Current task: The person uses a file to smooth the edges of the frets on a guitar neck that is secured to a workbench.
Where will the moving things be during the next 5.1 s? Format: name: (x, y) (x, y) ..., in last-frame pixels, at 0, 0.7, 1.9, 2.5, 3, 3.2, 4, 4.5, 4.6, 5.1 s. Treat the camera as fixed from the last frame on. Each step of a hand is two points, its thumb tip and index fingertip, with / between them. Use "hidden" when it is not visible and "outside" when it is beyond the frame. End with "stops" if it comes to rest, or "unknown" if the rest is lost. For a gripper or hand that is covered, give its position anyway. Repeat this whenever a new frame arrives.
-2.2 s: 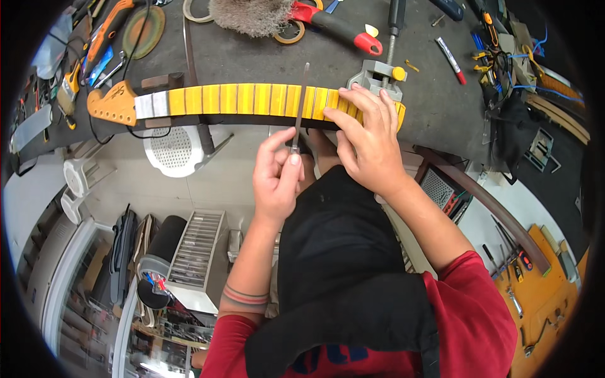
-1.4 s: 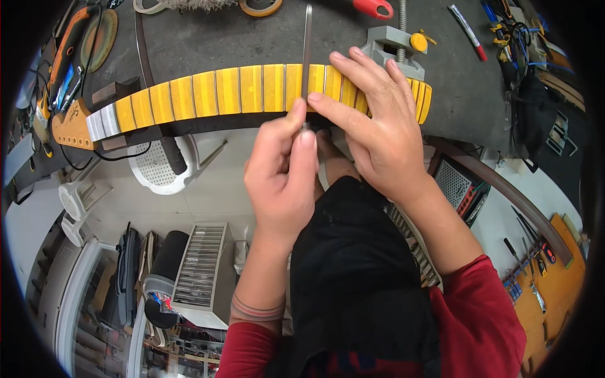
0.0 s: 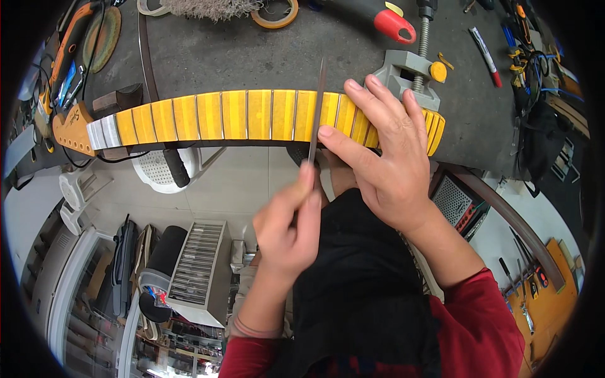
slim metal fret file: (317, 115) (316, 99) (313, 134) (319, 118) (307, 170) (315, 90) (318, 88) (317, 97) (310, 161) (307, 163)
left hand: (305, 200)/(304, 175) (310, 185)/(308, 157) (308, 201)/(307, 179) (310, 203)/(305, 178) (302, 219)/(301, 197) (310, 188)/(308, 157) (310, 185)/(309, 156) (310, 187)/(309, 160) (305, 212)/(304, 192) (307, 213)/(305, 193)

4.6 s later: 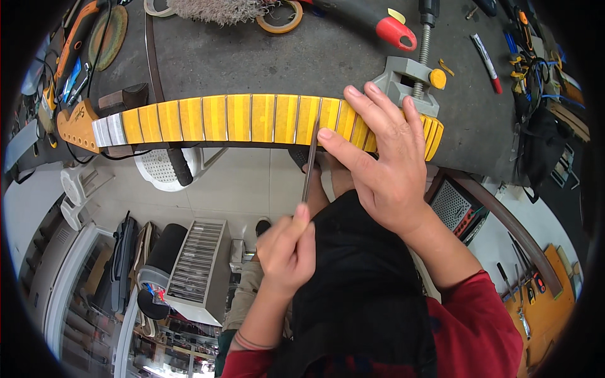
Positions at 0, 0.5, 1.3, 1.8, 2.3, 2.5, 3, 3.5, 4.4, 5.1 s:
slim metal fret file: (311, 163) (308, 165) (308, 172) (318, 110) (322, 88) (300, 186) (315, 146) (317, 93) (320, 112) (324, 87)
left hand: (305, 213)/(305, 193) (307, 213)/(306, 194) (302, 222)/(301, 203) (310, 194)/(308, 171) (310, 183)/(308, 156) (293, 230)/(293, 215) (305, 208)/(304, 186) (311, 182)/(310, 161) (308, 195)/(308, 176) (316, 176)/(313, 151)

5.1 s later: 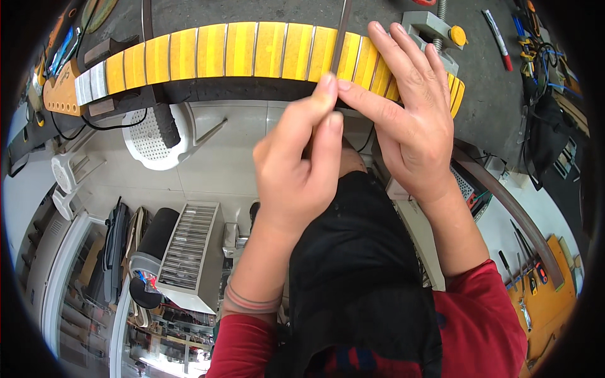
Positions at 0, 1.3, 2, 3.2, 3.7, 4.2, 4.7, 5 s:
slim metal fret file: (340, 36) (320, 129) (335, 75) (325, 105) (320, 130) (331, 68) (335, 42) (330, 74)
left hand: (327, 134)/(325, 104) (306, 192)/(305, 168) (321, 158)/(322, 136) (314, 178)/(312, 154) (312, 185)/(312, 158) (321, 155)/(322, 123) (326, 140)/(327, 105) (322, 161)/(322, 128)
right hand: (377, 102)/(338, 85) (373, 105)/(337, 88) (379, 100)/(340, 85) (367, 108)/(339, 84) (368, 111)/(338, 84) stops

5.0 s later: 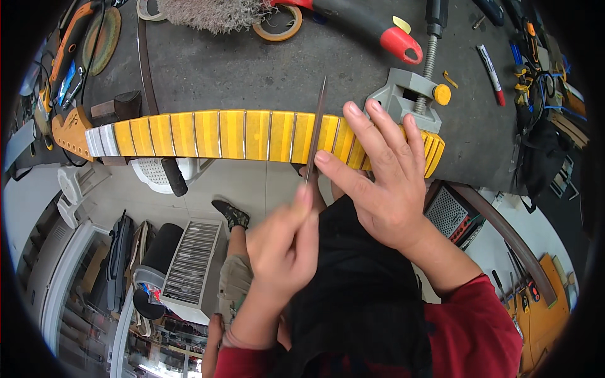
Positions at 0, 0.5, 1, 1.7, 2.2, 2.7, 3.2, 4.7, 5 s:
slim metal fret file: (315, 134) (324, 82) (309, 183) (320, 98) (312, 160) (307, 181) (319, 120) (311, 169) (309, 176)
left hand: (307, 214)/(306, 189) (304, 190)/(302, 155) (295, 239)/(304, 221) (308, 196)/(312, 171) (303, 224)/(306, 208) (297, 232)/(301, 215) (306, 206)/(307, 181) (301, 222)/(308, 205) (299, 234)/(305, 217)

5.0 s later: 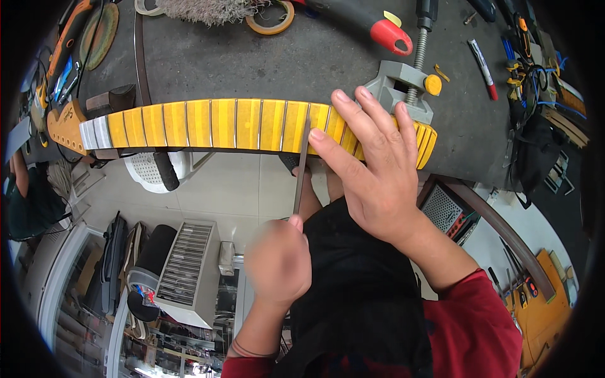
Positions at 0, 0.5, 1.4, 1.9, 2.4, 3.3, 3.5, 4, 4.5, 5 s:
slim metal fret file: (302, 169) (312, 109) (313, 101) (305, 161) (303, 171) (310, 109) (304, 167) (301, 171) (306, 103) (314, 108)
left hand: (292, 228)/(298, 210) (304, 194)/(306, 167) (300, 191)/(304, 166) (292, 224)/(294, 206) (292, 234)/(293, 216) (297, 190)/(301, 165) (293, 227)/(293, 209) (293, 222)/(297, 207) (297, 185)/(300, 160) (300, 198)/(300, 176)

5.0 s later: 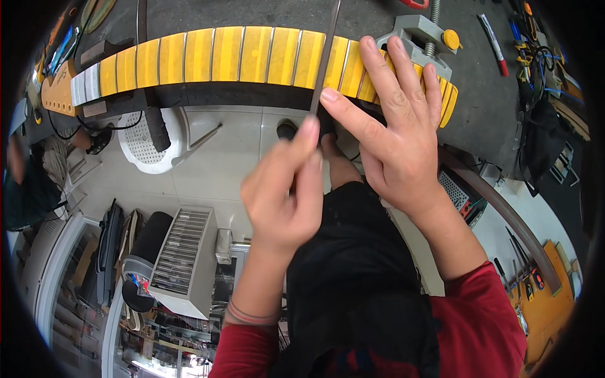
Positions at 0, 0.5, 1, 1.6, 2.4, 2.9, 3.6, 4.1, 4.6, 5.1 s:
slim metal fret file: (325, 58) (304, 146) (313, 97) (321, 79) (308, 140) (317, 102) (311, 129) (322, 75) (324, 47) (321, 98)
left hand: (307, 159)/(309, 129) (290, 207)/(296, 192) (298, 176)/(303, 150) (304, 163)/(310, 137) (292, 199)/(299, 181) (300, 179)/(304, 156) (297, 192)/(303, 170) (302, 164)/(312, 138) (308, 152)/(313, 113) (300, 183)/(308, 156)

